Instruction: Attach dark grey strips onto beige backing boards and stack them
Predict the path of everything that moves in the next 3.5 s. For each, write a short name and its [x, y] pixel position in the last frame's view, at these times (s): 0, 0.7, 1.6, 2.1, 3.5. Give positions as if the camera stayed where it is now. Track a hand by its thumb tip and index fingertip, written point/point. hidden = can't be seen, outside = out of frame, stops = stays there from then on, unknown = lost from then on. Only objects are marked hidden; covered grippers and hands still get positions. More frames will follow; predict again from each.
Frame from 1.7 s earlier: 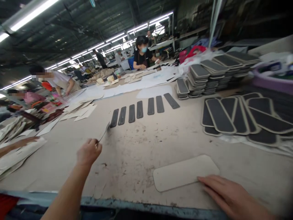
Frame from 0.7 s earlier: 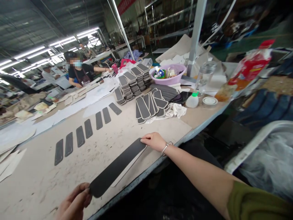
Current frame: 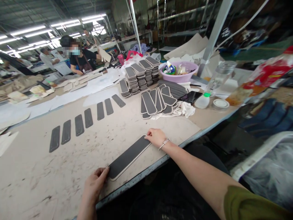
right hand: [145, 137]/[148, 136] [145, 137]/[148, 137] [146, 137]/[148, 137] [146, 137]/[147, 135] [141, 152]/[142, 137]

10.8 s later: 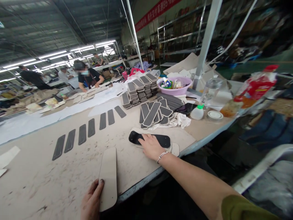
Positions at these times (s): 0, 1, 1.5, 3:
beige backing board: [108, 178] [85, 179] [80, 175] [80, 175]
beige backing board: hidden [142, 133] [125, 171] [119, 177]
left hand: [106, 180]/[105, 178] [76, 180]/[76, 177] [110, 172]/[111, 170] outside
right hand: [143, 150]/[140, 143] [145, 133]/[141, 131] [127, 165]/[122, 157] [137, 177]/[130, 168]

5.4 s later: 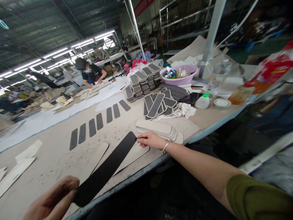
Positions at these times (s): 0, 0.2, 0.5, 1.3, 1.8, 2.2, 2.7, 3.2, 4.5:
beige backing board: [130, 157] [130, 157] [130, 157] [130, 157] [130, 157] [124, 160] stops
right hand: [136, 141]/[135, 140] [138, 138]/[139, 140] [139, 137]/[137, 135] [145, 140]/[147, 142] [145, 143]/[148, 146] stops

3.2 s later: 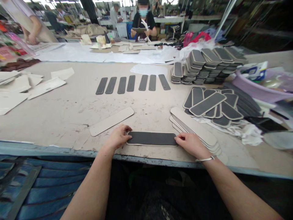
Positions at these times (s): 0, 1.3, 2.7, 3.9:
left hand: [131, 136]/[131, 132] [131, 135]/[131, 131] [133, 135]/[130, 130] [153, 151]/[152, 132]
right hand: [177, 138]/[179, 143] [178, 138]/[179, 142] [155, 157]/[158, 136] [162, 152]/[167, 134]

